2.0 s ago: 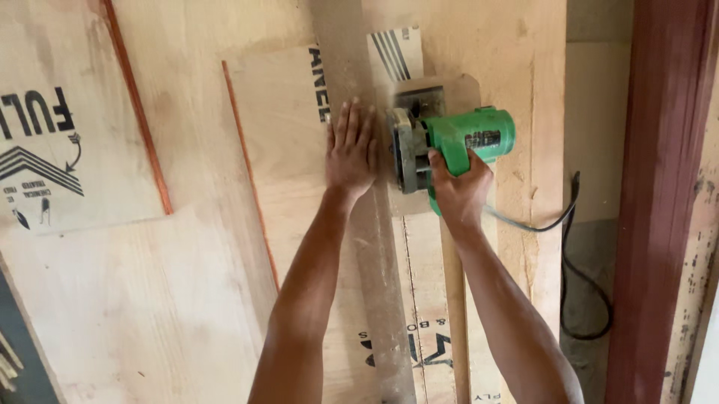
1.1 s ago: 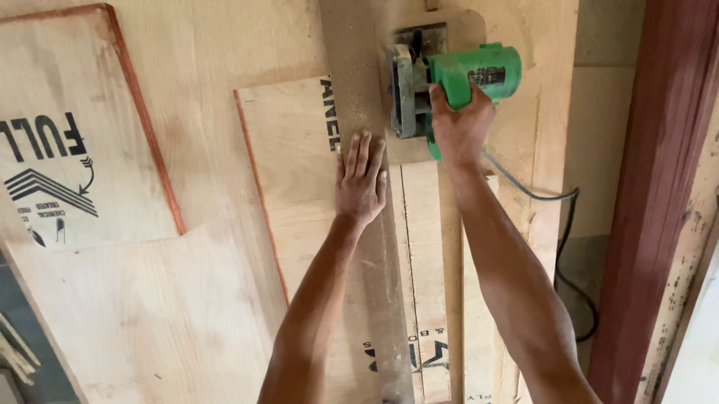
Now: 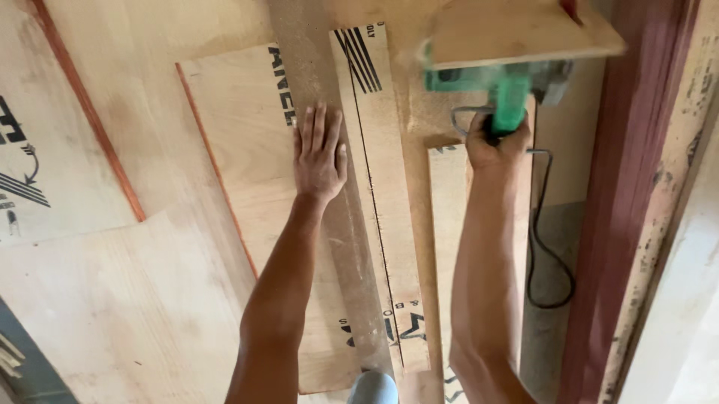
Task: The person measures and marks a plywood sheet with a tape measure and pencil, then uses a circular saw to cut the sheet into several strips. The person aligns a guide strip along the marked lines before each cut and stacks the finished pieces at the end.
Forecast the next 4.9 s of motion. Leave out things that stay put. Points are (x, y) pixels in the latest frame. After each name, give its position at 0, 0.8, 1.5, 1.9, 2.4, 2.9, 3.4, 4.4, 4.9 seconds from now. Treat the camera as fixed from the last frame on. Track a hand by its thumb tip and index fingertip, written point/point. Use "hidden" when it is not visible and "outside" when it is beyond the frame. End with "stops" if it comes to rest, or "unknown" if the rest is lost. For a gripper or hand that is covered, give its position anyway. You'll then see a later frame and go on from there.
long brown guide strip: (334, 191) (353, 228) (375, 326) (372, 317) (373, 319) (370, 319) (374, 328) (375, 343) (371, 345)
left hand: (342, 145)/(337, 113) (373, 243)/(364, 220) (363, 356)/(356, 339) (362, 358)/(358, 341) (363, 357)/(357, 339) (363, 358)/(355, 340) (362, 355)/(355, 337) (362, 358)/(353, 338) (362, 358)/(350, 342)
right hand: (526, 103)/(517, 98) (433, 289)/(430, 277) (397, 372)/(400, 368) (393, 367)/(396, 362) (393, 367)/(396, 359) (393, 364)/(395, 358) (395, 370)/(397, 361) (397, 377)/(398, 367) (395, 379)/(399, 369)

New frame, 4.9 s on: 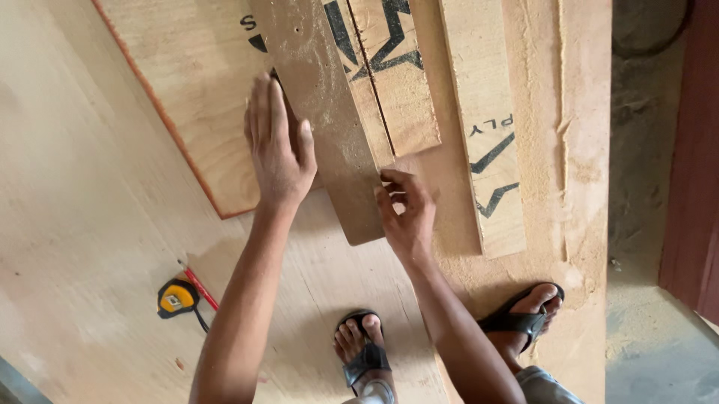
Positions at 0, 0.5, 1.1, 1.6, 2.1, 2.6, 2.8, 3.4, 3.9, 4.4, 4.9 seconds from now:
long brown guide strip: (320, 101) (317, 67) outside outside outside outside outside outside outside outside outside
plywood strip with diagonal black stripes: (391, 62) (391, 62) (391, 62) (391, 62) (391, 62) (391, 62) (391, 62) (391, 62) outside outside outside
left hand: (301, 114)/(271, 75) outside outside outside outside outside outside outside outside outside outside
right hand: (380, 188)/(384, 169) (397, 136)/(373, 129) (422, 40)/(400, 13) (441, 31)/outside outside outside outside outside outside outside outside

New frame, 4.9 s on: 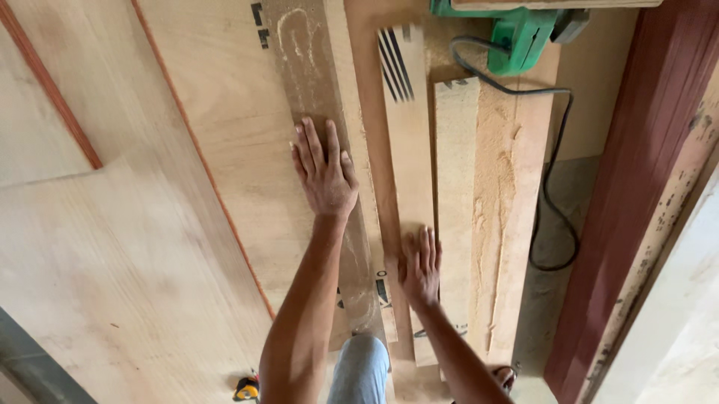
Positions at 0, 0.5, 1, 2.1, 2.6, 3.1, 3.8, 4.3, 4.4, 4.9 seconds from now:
green circular saw: (520, 27) (520, 27) outside (441, 357) (436, 346) (433, 339) (443, 345) (432, 340) (433, 341) (434, 335)
long brown guide strip: (329, 157) (319, 149) (319, 152) (353, 241) (351, 245) (347, 236) (350, 240) (348, 231) (348, 231) (346, 224)
plywood strip with diagonal black stripes: (413, 185) (421, 236) stops
left hand: (342, 150)/(327, 120) (338, 153)/(324, 125) (336, 152)/(323, 122) (366, 242)/(366, 218) (370, 243)/(368, 222) (365, 245)/(363, 222) (366, 245)/(365, 223) (365, 246)/(365, 225) stops
right hand: (400, 251)/(409, 231) (508, 105)/(487, 100) outside (437, 395)/(445, 389) (430, 385)/(438, 383) (426, 379)/(433, 376) (438, 387)/(448, 382) (426, 381)/(435, 379) (427, 381)/(435, 379) (428, 373)/(434, 372)

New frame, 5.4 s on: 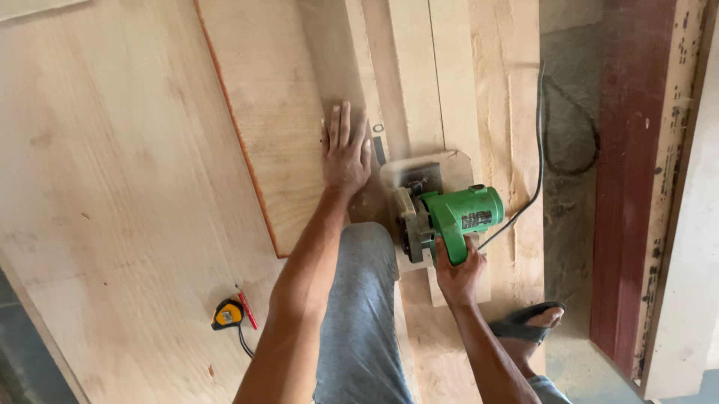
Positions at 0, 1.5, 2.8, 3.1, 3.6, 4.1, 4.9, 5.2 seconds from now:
green circular saw: (443, 213) (426, 94) (437, 172) (435, 182) (431, 153) (427, 110) (411, 48) (406, 19)
long brown guide strip: (342, 95) (340, 85) (343, 96) (340, 94) (340, 91) (341, 86) (335, 78) (333, 69)
left hand: (366, 139)/(363, 110) (367, 132)/(362, 103) (365, 125)/(361, 95) (355, 75)/(348, 44) (352, 65)/(345, 31) (352, 61)/(346, 28) stops
right hand: (439, 238)/(446, 242) (421, 109)/(429, 118) (432, 198)/(436, 204) (430, 207)/(438, 211) (428, 179)/(435, 185) (423, 133)/(429, 140) (407, 63)/(414, 74) (401, 27)/(409, 39)

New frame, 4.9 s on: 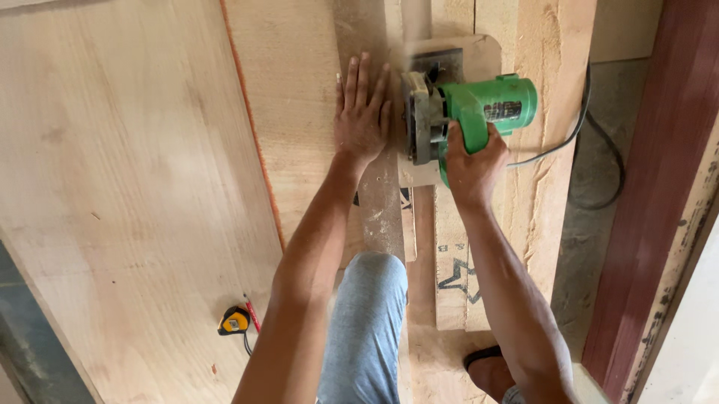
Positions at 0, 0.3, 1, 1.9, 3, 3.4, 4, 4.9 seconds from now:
green circular saw: (461, 109) (461, 80) (477, 56) outside outside outside outside outside
long brown guide strip: (371, 118) (370, 109) (375, 62) outside outside outside outside outside
left hand: (389, 101)/(386, 66) (388, 103)/(385, 67) outside outside outside outside outside outside
right hand: (454, 125)/(459, 134) (455, 89)/(460, 100) (463, 75)/(467, 86) outside outside outside outside outside

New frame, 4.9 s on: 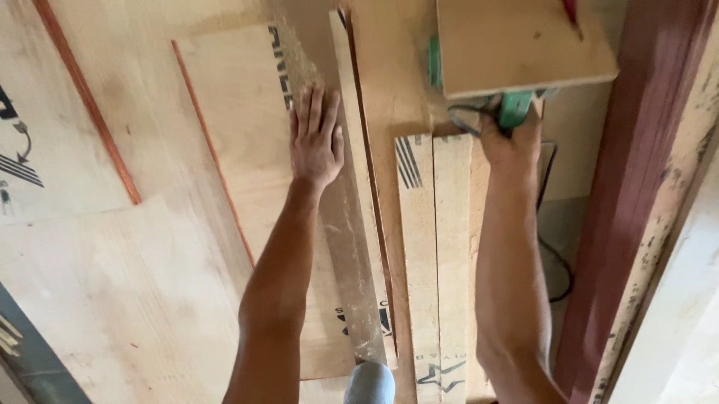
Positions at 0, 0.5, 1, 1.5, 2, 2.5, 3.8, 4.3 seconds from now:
long brown guide strip: (333, 185) (334, 225) (344, 267) (350, 285) (352, 293) (350, 292) (364, 301) (420, 308)
thin plywood offcut sliver: (371, 191) (371, 191) (385, 228) (395, 222) (424, 224) (424, 224) (424, 224) hidden
left hand: (336, 126)/(334, 92) (344, 184)/(332, 156) (355, 264)/(349, 235) (357, 266)/(352, 242) (359, 273)/(355, 250) (358, 268)/(352, 243) (360, 321)/(342, 305) (357, 383)/(353, 370)
right hand: (525, 88)/(519, 78) (403, 261)/(399, 252) (388, 249)/(392, 245) (395, 221)/(396, 217) (386, 300)/(394, 280) (384, 245)/(386, 221) (379, 339)/(390, 330) (431, 351)/(433, 360)

